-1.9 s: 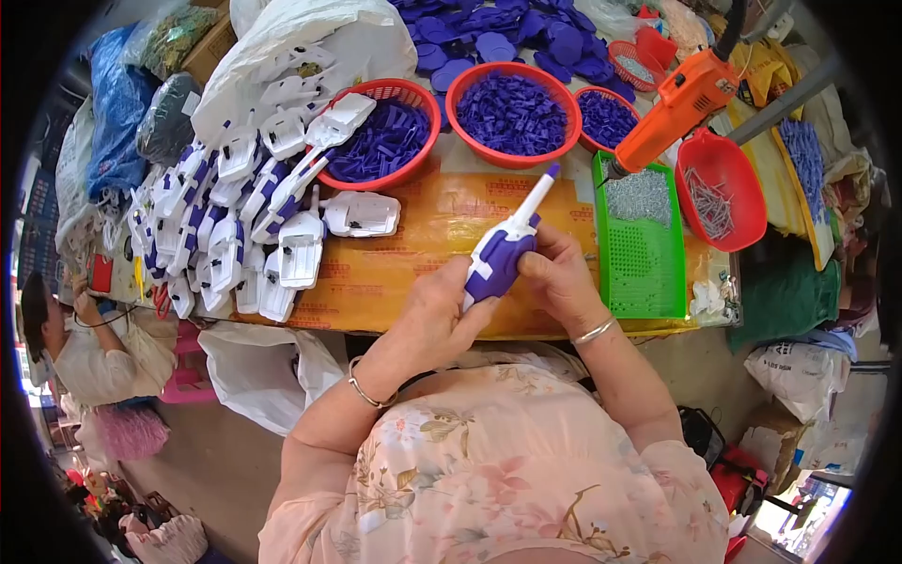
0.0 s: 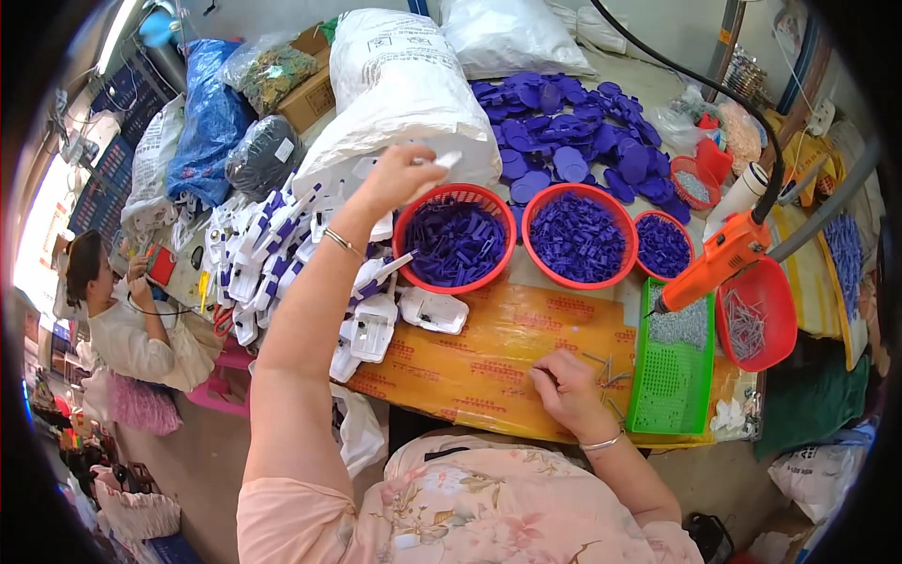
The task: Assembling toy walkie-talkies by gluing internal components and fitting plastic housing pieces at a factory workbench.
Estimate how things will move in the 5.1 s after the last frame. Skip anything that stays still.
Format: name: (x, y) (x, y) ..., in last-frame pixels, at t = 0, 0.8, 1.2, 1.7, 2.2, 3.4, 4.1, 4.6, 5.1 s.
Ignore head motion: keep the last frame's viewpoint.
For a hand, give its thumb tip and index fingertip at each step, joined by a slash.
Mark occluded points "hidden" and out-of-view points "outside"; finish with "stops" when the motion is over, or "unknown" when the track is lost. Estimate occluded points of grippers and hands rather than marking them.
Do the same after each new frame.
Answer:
white back housing with battery compartment: (434, 162) (519, 327) (490, 374) (499, 369) (508, 354) (518, 404) (518, 417) (518, 427) (513, 430)
white front housing frame with speaker: hidden (579, 399) (591, 417) (585, 421) (576, 430) stops
small yellow-green circuit board: hidden (569, 377) (559, 392) (559, 392) hidden (527, 379) (529, 392) (528, 403) (524, 405)
left hand: (440, 176)/(436, 168) (497, 303)/(545, 308) (477, 357)/(506, 361) (479, 402)/(504, 350) (497, 357)/(502, 341) (513, 391)/(542, 369) (514, 398)/(537, 379) (509, 409)/(535, 390) (506, 411)/(533, 394)
right hand: (537, 373)/(540, 369) (593, 346)/(575, 328) (595, 388)/(605, 365) (592, 393)/(582, 378) (551, 399)/(547, 397) (544, 379)/(555, 380) (552, 402)/(558, 399) (552, 413)/(558, 409) (542, 411)/(552, 406)

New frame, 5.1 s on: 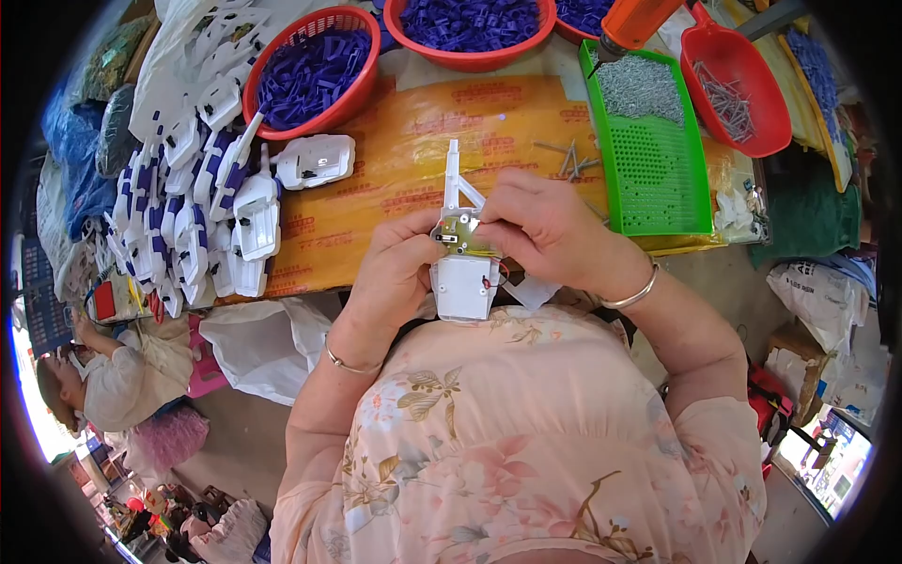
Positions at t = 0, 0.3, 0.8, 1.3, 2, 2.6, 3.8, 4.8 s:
white back housing with battery compartment: (464, 271) (470, 259) (477, 230) (487, 222) (485, 227) hidden (500, 229) (506, 231)
small yellow-green circuit board: (462, 234) (465, 220) (471, 192) (484, 184) (483, 190) hidden (496, 193) (501, 194)
orange electric screwdriver: (641, 17) (641, 17) (641, 17) (764, 39) (780, 118) (752, 140) (786, 160) (681, 138)
left hand: (445, 249)/(473, 216) (449, 243)/(477, 201) (462, 220)/(490, 180) (469, 208)/(500, 174) (465, 215)/(494, 179) unknown
right hand: (491, 235)/(500, 225) (491, 219)/(492, 207) (714, 29)/outside (769, 81)/(716, 25) (749, 154)/(723, 110) (676, 135)/(695, 139) (706, 152)/(703, 136) (535, 195)/(573, 134)

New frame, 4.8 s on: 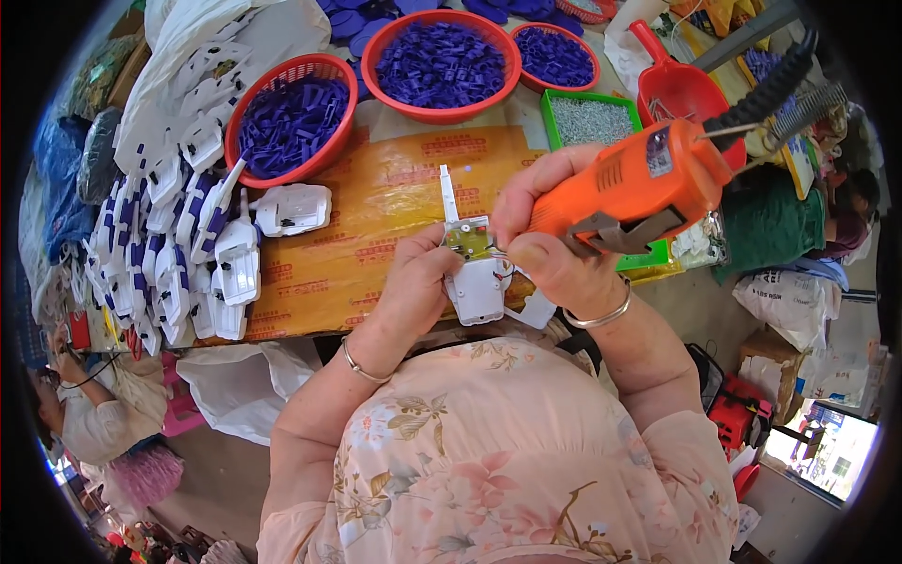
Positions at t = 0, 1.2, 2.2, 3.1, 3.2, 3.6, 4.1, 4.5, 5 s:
white back housing with battery compartment: (474, 276) (463, 275) (461, 299) (460, 314) (460, 315) (455, 321) stops
white front housing frame with speaker: (530, 299) (530, 299) (501, 260) (507, 295) (508, 299) (511, 317) stops
small yellow-green circuit board: (468, 243) (462, 243) (462, 259) (466, 275) (466, 277) (471, 288) (469, 289) stops
orange electric screwdriver: (630, 190) (651, 41) stops
left hand: (460, 257)/(483, 232) (452, 262)/(475, 224) (466, 275)/(487, 247) (467, 291)/(488, 269) (466, 293)/(486, 272) (461, 302)/(481, 285) (458, 302)/(483, 282) (455, 305)/(475, 288) (452, 301)/(473, 284)
right hand: (502, 251)/(534, 191) (546, 223)/(559, 193) (479, 258)/(482, 242) (483, 268)/(479, 260) (485, 271)/(479, 264) (483, 276)/(479, 270) (477, 269)/(477, 266) stops

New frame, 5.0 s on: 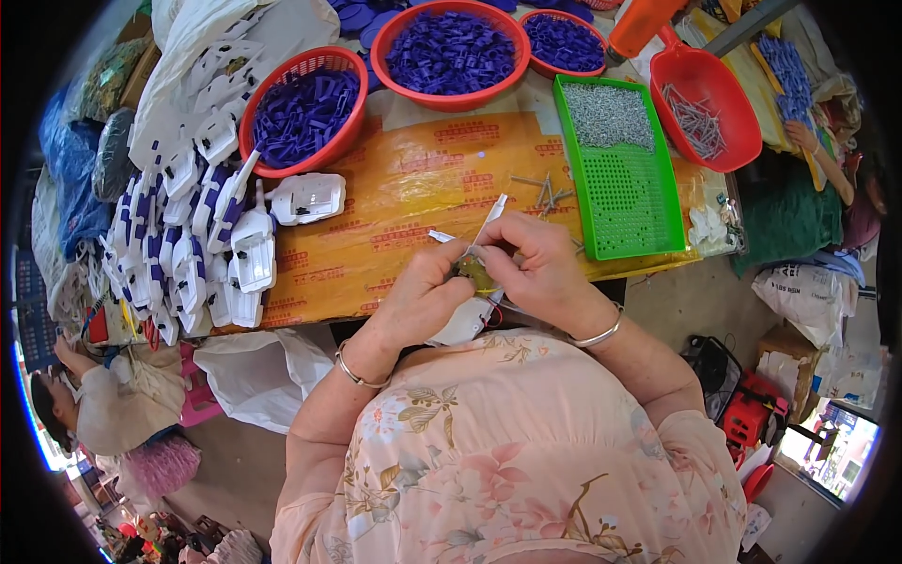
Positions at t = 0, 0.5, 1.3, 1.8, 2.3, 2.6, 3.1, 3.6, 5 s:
white back housing with battery compartment: (468, 307) (468, 309) (465, 302) (461, 306) (441, 297) (427, 289) (434, 287) (432, 285) (447, 290)
white front housing frame with speaker: (523, 301) (523, 301) (523, 301) (523, 301) (523, 301) (488, 257) (477, 261) (501, 262) (501, 262)
small yellow-green circuit board: (478, 274) (478, 274) (476, 267) (472, 275) (449, 267) (428, 256) (436, 253) (429, 254) (446, 262)
thin metal antenna spring: hidden hidden hidden hidden hidden hidden hidden (562, 201) (472, 216)
left hand: (466, 287)/(487, 270) (469, 288)/(485, 274) (464, 271)/(482, 249) (461, 254)/(479, 255) (443, 262)/(460, 246) (430, 260)/(440, 225) (418, 248)/(432, 228) (423, 250)/(436, 229) (424, 238)/(448, 227)
right hand: (486, 253)/(487, 246) (487, 249)/(490, 246) (482, 243)/(489, 237) (479, 249)/(483, 241) (540, 203)/(540, 192) (530, 232)/(536, 228) (484, 262)/(490, 251) (577, 203)/(580, 195) (493, 196)/(488, 191)

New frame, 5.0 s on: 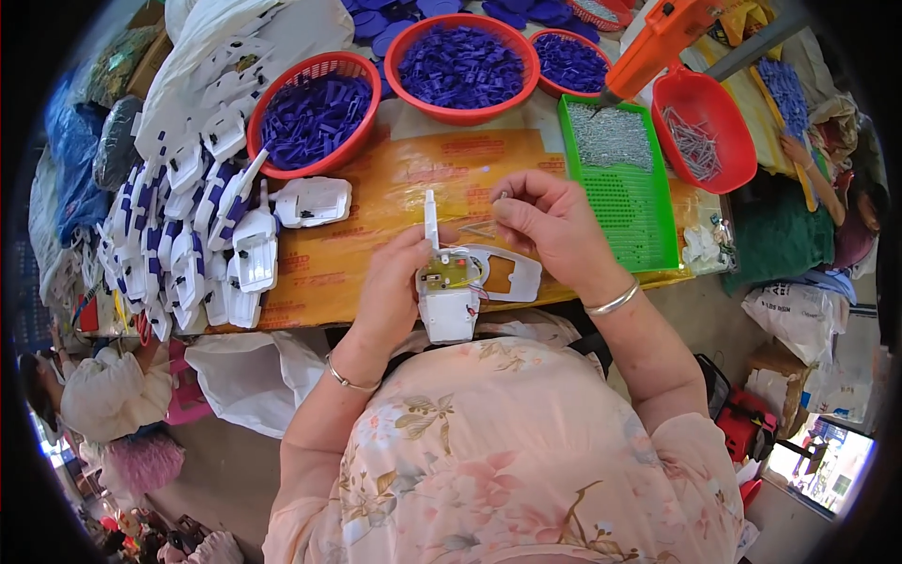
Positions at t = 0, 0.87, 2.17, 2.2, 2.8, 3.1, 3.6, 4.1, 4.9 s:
orange electric screwdriver: (662, 42) (662, 42) (662, 42) (662, 42) (662, 42) (629, 61) (729, 134) (710, 184) (699, 186)
thin metal antenna spring: (478, 227) (441, 245) hidden hidden hidden hidden hidden hidden hidden
right hand: (499, 209)/(494, 203) (438, 221)/(453, 232) (427, 216)/(446, 220) (427, 216)/(445, 220) (711, 93)/(775, 80) (595, 103)/(590, 67) (702, 189)/(680, 127) (641, 180)/(660, 187) (643, 185)/(664, 174)

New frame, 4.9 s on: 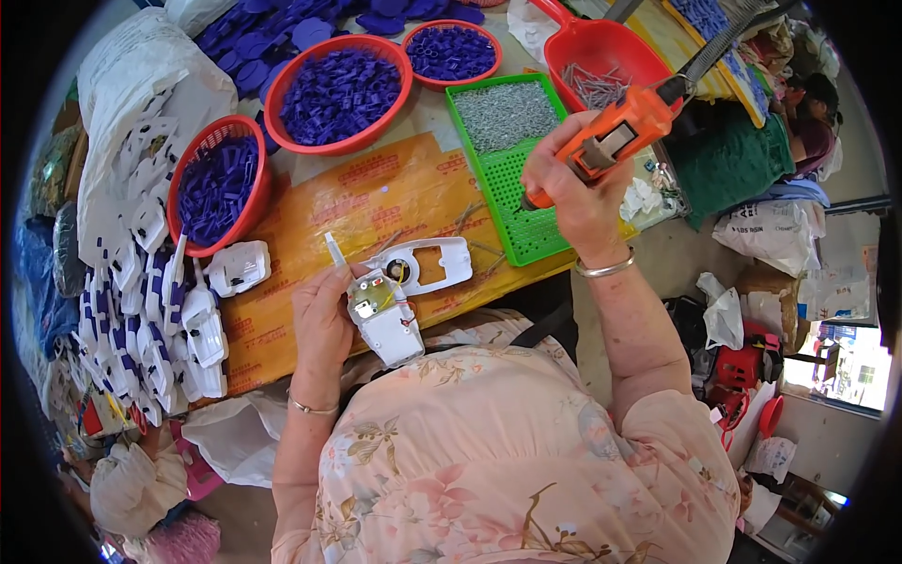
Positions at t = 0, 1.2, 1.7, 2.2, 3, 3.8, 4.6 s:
white back housing with battery compartment: (386, 321) (393, 322) (393, 323) (386, 330) (386, 321) (357, 293) (365, 293)
white front housing frame with speaker: (426, 265) hidden hidden hidden (431, 281) (382, 247) (371, 248)
small yellow-green circuit board: (372, 296) (381, 296) (376, 299) (369, 310) (376, 296) (331, 271) (341, 269)
orange electric screwdriver: (606, 141) (456, 170) (445, 190) (416, 198) outside stops
left hand: (342, 269)/(362, 270) (356, 262)/(377, 265) (356, 263)/(377, 265) (351, 263)/(367, 265) (385, 322)/(378, 270) (335, 276)/(328, 247) (360, 273)/(341, 242)
right hand: (538, 161)/(559, 142) (311, 301)/(330, 210) (302, 295)/(320, 217) (310, 315)/(293, 232) (436, 265)/(427, 241) (381, 276)/(383, 263) (377, 278)/(376, 261)

